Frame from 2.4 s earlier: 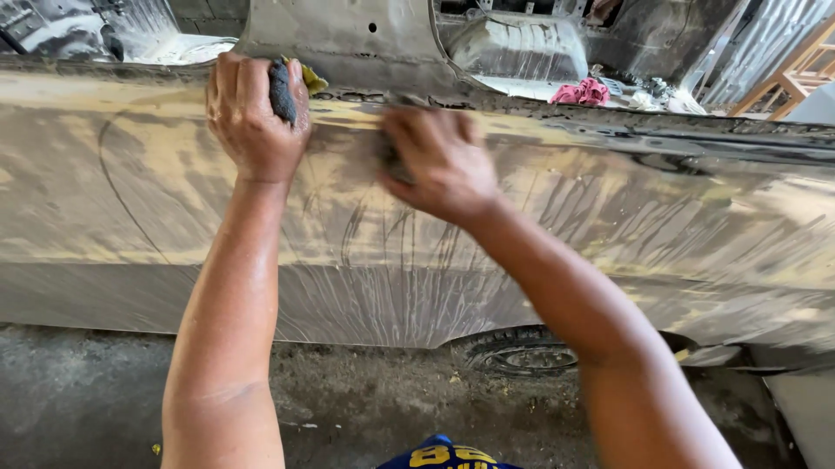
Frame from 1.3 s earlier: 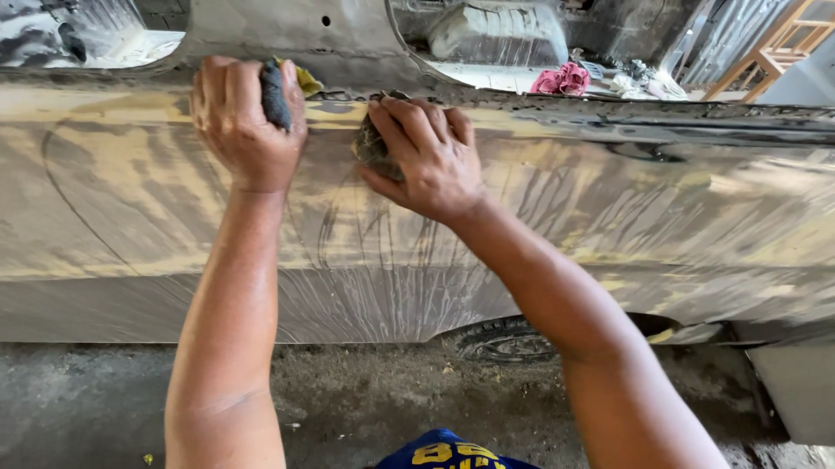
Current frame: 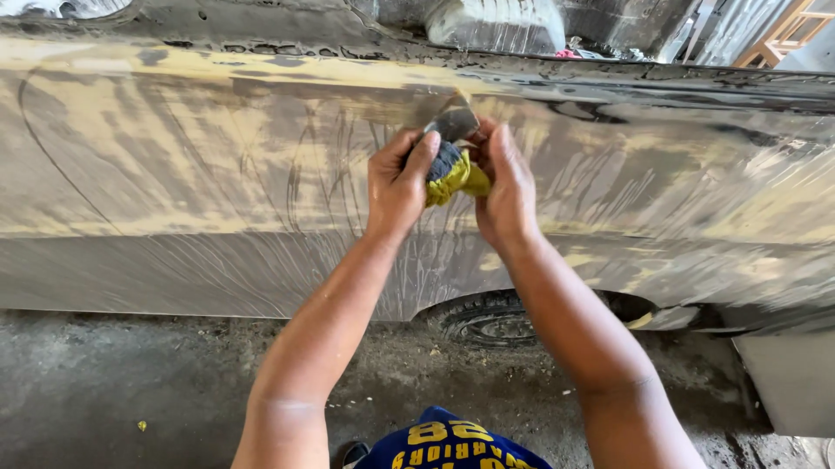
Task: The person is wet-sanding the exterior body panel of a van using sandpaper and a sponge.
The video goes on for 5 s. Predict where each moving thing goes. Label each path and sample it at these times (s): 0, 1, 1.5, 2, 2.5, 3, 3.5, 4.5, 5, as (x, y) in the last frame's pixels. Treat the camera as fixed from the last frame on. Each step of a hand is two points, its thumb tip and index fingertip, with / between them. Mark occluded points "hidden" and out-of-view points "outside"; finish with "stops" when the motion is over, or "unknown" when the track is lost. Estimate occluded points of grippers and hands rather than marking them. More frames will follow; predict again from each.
yellow and gray sponge cloth: (451, 173) (508, 42) stops
small dark folded sandpaper: (451, 121) (372, 57) (415, 61) (403, 60) (414, 63) (381, 66) (325, 58) (276, 45) (284, 41)
left hand: (439, 145)/(449, 137) (384, 89)/(387, 65) (402, 89)/(423, 59) (422, 101)/(402, 60) (434, 114)/(413, 62) (413, 133)/(392, 74) (396, 140)/(358, 75) (364, 108)/(301, 57) (370, 93)/(315, 45)
right hand: (485, 136)/(467, 127) (509, 22)/(522, 19) (504, 24)/(520, 16) (505, 27)/(520, 18) (503, 27)/(518, 13) (505, 24)/(521, 12) (502, 24)/(517, 14) (506, 24)/(520, 17) (508, 23)/(522, 17)

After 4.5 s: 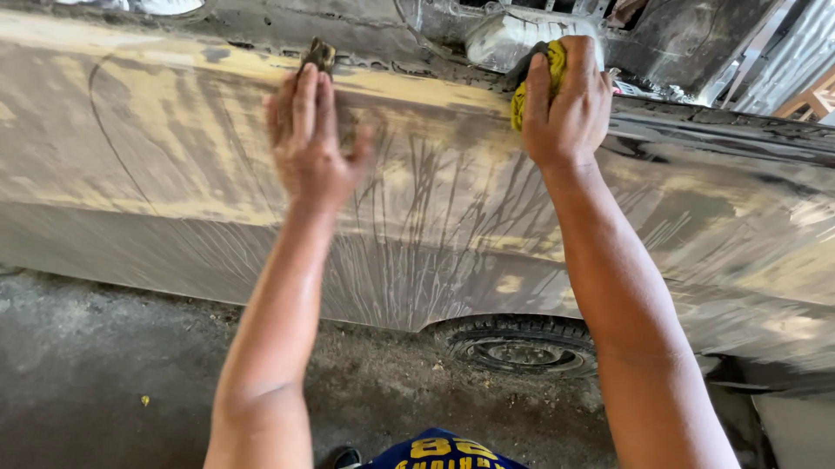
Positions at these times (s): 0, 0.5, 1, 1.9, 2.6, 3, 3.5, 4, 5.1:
yellow and gray sponge cloth: (536, 77) (540, 79) (535, 79) (536, 76) (546, 77) (541, 77) (542, 77) (542, 72) (579, 68)
small dark folded sandpaper: (317, 60) (326, 57) (436, 81) (433, 81) (399, 67) (455, 83) (404, 68) (359, 55) (454, 81)
left hand: (395, 126)/(340, 73) (402, 112)/(354, 62) (480, 138)/(432, 75) (494, 159)/(448, 79) (453, 137)/(415, 68) (488, 157)/(455, 79) (449, 142)/(416, 71) (440, 124)/(402, 59) (505, 172)/(471, 92)
right hand: (543, 58)/(558, 51) (546, 57)/(560, 51) (544, 60)/(559, 48) (544, 54)/(559, 44) (548, 54)/(564, 43) (544, 58)/(560, 45) (549, 57)/(561, 49) (545, 55)/(560, 45) (602, 39)/(613, 39)

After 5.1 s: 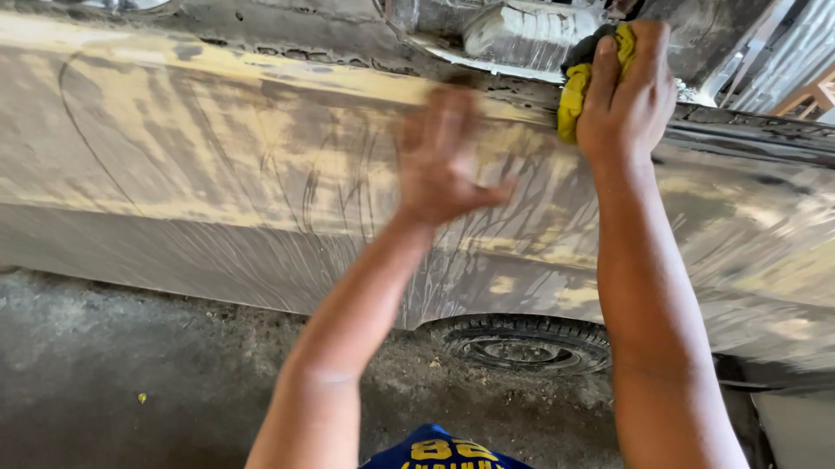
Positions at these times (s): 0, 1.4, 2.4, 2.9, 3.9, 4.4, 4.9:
yellow and gray sponge cloth: (592, 73) (585, 84) (461, 25) (451, 17) (437, 27) (426, 23) (436, 31)
small dark folded sandpaper: (461, 85) (506, 96) (341, 65) (248, 50) (170, 41) (184, 46) (215, 46)
left hand: (512, 180)/(478, 96) (538, 172)/(492, 93) (383, 148)/(326, 76) (294, 129)/(239, 52) (279, 115)/(214, 52) (300, 121)/(230, 60) (296, 103)/(241, 51)
right hand: (617, 44)/(629, 43) (605, 58)/(621, 43) (473, 29)/(482, 8) (443, 7)/(448, 4) (437, 17)/(441, 13) (418, 12)/(421, 3) (431, 21)/(439, 20)

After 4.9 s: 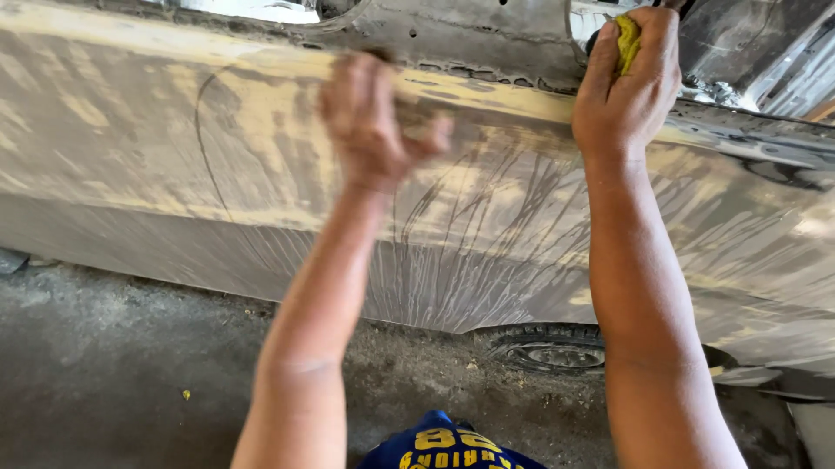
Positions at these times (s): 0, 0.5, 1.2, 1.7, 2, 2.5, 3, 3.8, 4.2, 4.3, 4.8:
yellow and gray sponge cloth: (621, 42) (622, 36) (641, 42) (656, 38) (648, 38) (643, 45) (544, 61) (374, 65) (620, 107) (629, 107) (675, 103)
small dark folded sandpaper: (377, 57) (419, 58) (410, 57) (385, 47) (411, 54) (437, 64) (282, 34) (267, 33) (418, 51) (563, 88) (617, 107)
left hand: (452, 115)/(399, 61) (482, 137)/(434, 63) (431, 128)/(400, 53) (421, 121)/(384, 50) (458, 117)/(404, 45) (476, 140)/(432, 62) (349, 96)/(297, 41) (331, 95)/(282, 45) (474, 133)/(443, 70) (557, 165)/(545, 95) (608, 180)/(603, 114)
right hand: (618, 31)/(626, 30) (623, 24)/(629, 19) (641, 30)/(647, 28) (655, 26)/(660, 18) (647, 30)/(653, 28) (643, 34)/(650, 34) (530, 16)/(549, 22) (320, 71)/(325, 50) (584, 81)/(609, 94) (619, 77)/(637, 81) (682, 74)/(681, 83)

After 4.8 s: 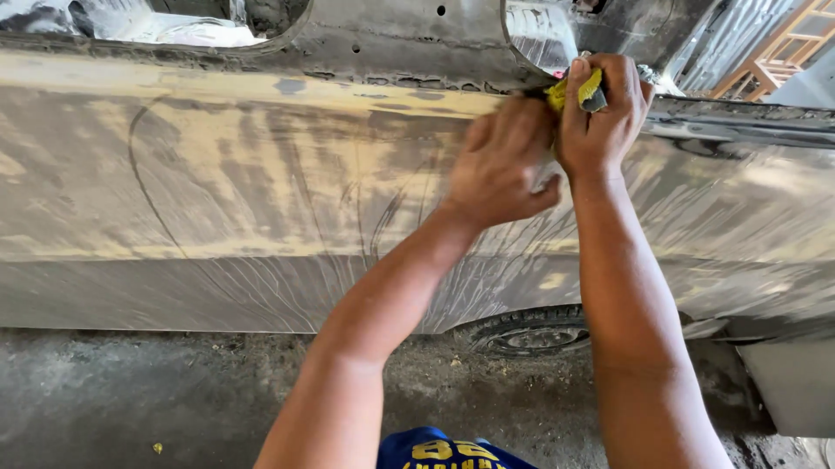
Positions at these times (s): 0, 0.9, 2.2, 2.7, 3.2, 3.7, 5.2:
yellow and gray sponge cloth: (582, 91) (579, 91) (579, 90) (308, 81) (512, 86) (524, 85) (515, 92)
small dark folded sandpaper: (534, 100) (420, 76) (510, 90) (186, 61) (407, 75) (393, 78) (168, 60)
left hand: (537, 168)/(523, 108) (480, 142)/(450, 85) (509, 169)/(503, 100) (244, 117)/(195, 72) (448, 161)/(429, 95) (445, 145)/(415, 82) (267, 120)/(214, 68)
right hand: (582, 65)/(584, 74) (581, 61)/(583, 68) (586, 65)/(585, 73) (284, 84)/(288, 74) (506, 66)/(519, 68) (531, 57)/(537, 70) (517, 68)/(530, 76)

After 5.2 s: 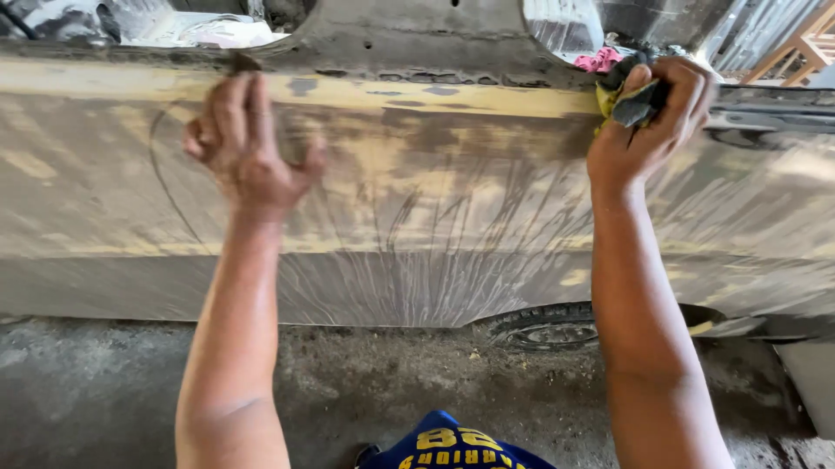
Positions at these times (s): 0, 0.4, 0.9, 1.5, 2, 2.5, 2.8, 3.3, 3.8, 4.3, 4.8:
yellow and gray sponge cloth: (630, 94) (303, 95) (643, 115) (615, 116) (651, 237) (707, 384) outside outside outside outside outside
small dark folded sandpaper: (243, 65) (242, 66) (459, 70) (511, 72) (449, 47) (742, 369) outside outside outside outside outside
left hand: (341, 128)/(289, 72) (289, 128)/(254, 78) (501, 156)/(478, 86) (532, 137)/(520, 79) (465, 91)/(477, 69) (727, 388)/(753, 380) outside outside outside outside outside
right hand: (640, 66)/(649, 75) (306, 80)/(308, 69) (646, 81)/(651, 94) (604, 118)/(644, 99) (658, 224)/(673, 221) (755, 382)/(719, 362) outside outside outside outside outside

